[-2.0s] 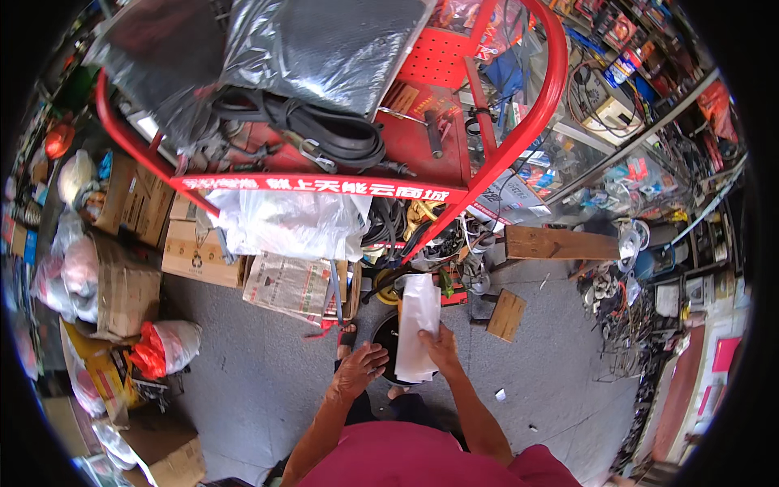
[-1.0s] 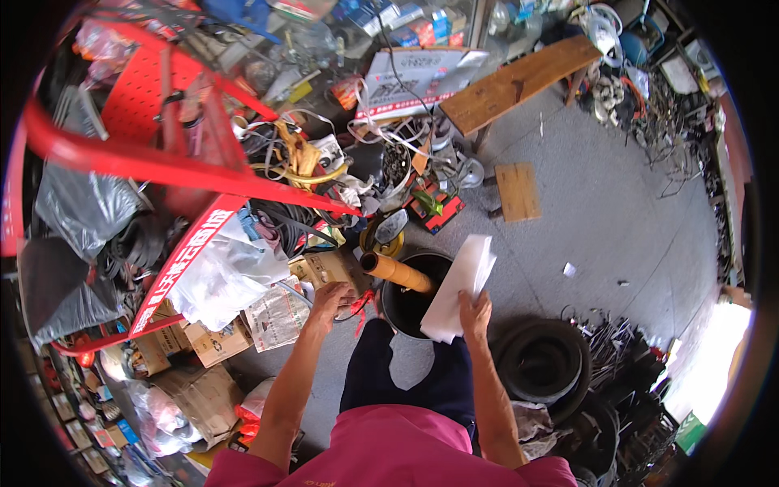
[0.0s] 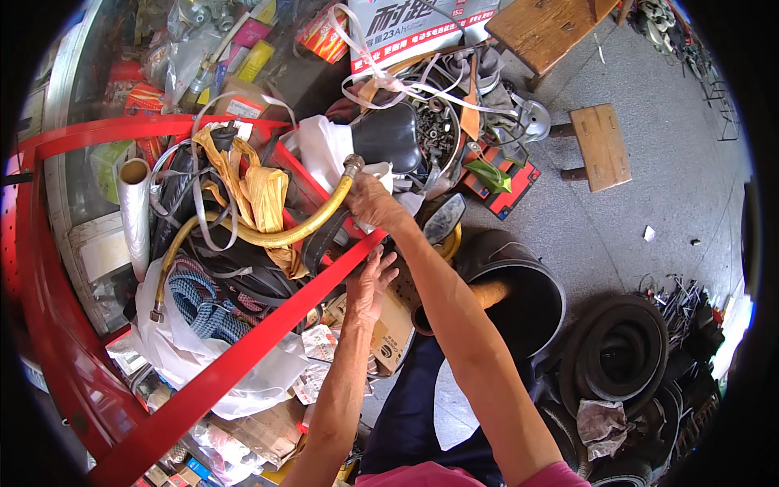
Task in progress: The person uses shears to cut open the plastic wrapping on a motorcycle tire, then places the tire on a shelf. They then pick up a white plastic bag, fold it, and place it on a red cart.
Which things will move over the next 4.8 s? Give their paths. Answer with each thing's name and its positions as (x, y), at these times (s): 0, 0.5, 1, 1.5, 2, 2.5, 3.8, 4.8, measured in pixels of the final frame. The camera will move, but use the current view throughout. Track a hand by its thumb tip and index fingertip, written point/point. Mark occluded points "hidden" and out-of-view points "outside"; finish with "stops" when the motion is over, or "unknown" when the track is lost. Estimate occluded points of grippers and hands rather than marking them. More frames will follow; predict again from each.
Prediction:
folded white sheet: (341, 164) (376, 190) (386, 188) hidden hidden hidden hidden hidden
white translucent plastic bag: hidden hidden hidden hidden (214, 365) (175, 347) outside outside
left hand: (375, 252)/(375, 245) (400, 284)/(394, 274) (410, 322)/(408, 311) (388, 418)/(392, 411) (214, 366)/(229, 364) (184, 356)/(186, 354) outside outside/(266, 486)
right hand: (339, 199)/(343, 184) (357, 220)/(362, 209) (470, 270)/(474, 269) (565, 369)/(570, 374) (552, 402)/(557, 387) outside/(465, 480) outside outside

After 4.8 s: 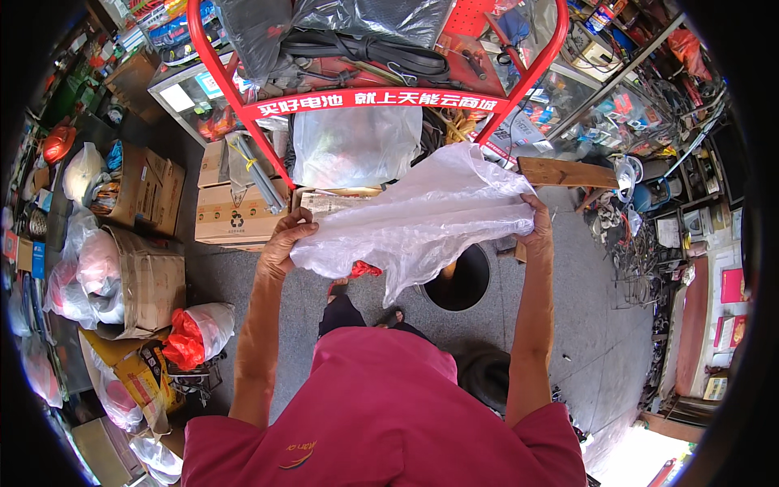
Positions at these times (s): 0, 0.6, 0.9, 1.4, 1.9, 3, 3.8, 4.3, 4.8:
white translucent plastic bag: (416, 222) (415, 216) (406, 216) (296, 269) (240, 312) (223, 379) (250, 400) (331, 415) (338, 419)
left hand: (315, 227)/(311, 218) (391, 250)/(339, 187) (371, 201)/(370, 183) (193, 273)/(202, 261) (207, 365)/(199, 352) (217, 377)/(220, 378) (252, 395)/(255, 401) (332, 412)/(334, 421) (340, 415)/(344, 423)
right hand: (524, 195)/(516, 192) (473, 189)/(452, 189) (481, 200)/(445, 160) (370, 224)/(369, 219) (278, 259)/(282, 269) (212, 361)/(224, 361) (270, 259)/(276, 258) (304, 206)/(308, 199) (284, 182)/(294, 170)

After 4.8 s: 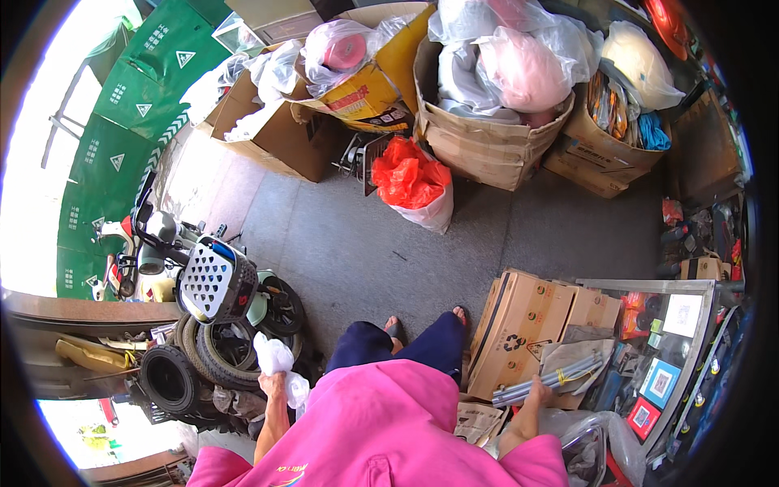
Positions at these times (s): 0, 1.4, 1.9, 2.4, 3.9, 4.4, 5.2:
white translucent plastic bag: (279, 365) (368, 450) (395, 441) (397, 459) outside outside outside
bundle of metal rods with yellow tie: (548, 381) (348, 325) (270, 355) (261, 402) outside outside outside
left hand: (282, 372)/(274, 366) (371, 452)/(369, 452) (398, 437)/(408, 441) (397, 458)/(407, 457) outside outside outside
right hand: (535, 377)/(541, 387) (385, 324)/(380, 300) (293, 340)/(283, 325) (269, 386)/(263, 373) outside outside outside

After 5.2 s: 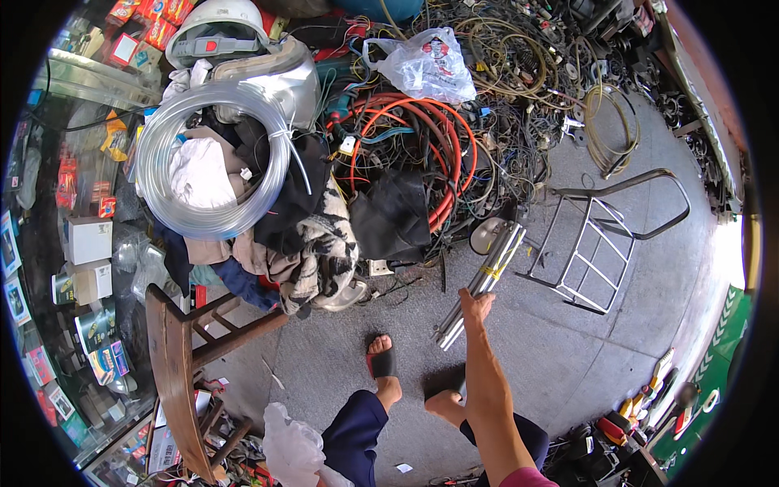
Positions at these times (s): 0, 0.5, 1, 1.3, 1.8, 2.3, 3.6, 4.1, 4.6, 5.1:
white translucent plastic bag: (298, 448) (321, 434) (322, 445) (287, 414) (282, 398) outside outside outside outside outside
left hand: (314, 462)/(284, 461) (326, 446)/(311, 439) (326, 453)/(314, 444) (281, 428)/(273, 416) (273, 406)/(267, 381) outside/(479, 485) outside outside outside outside
right hand: (465, 288)/(485, 294) (464, 329)/(470, 323) (510, 445)/(514, 435) (560, 470)/(554, 466) outside outside outside outside outside outside

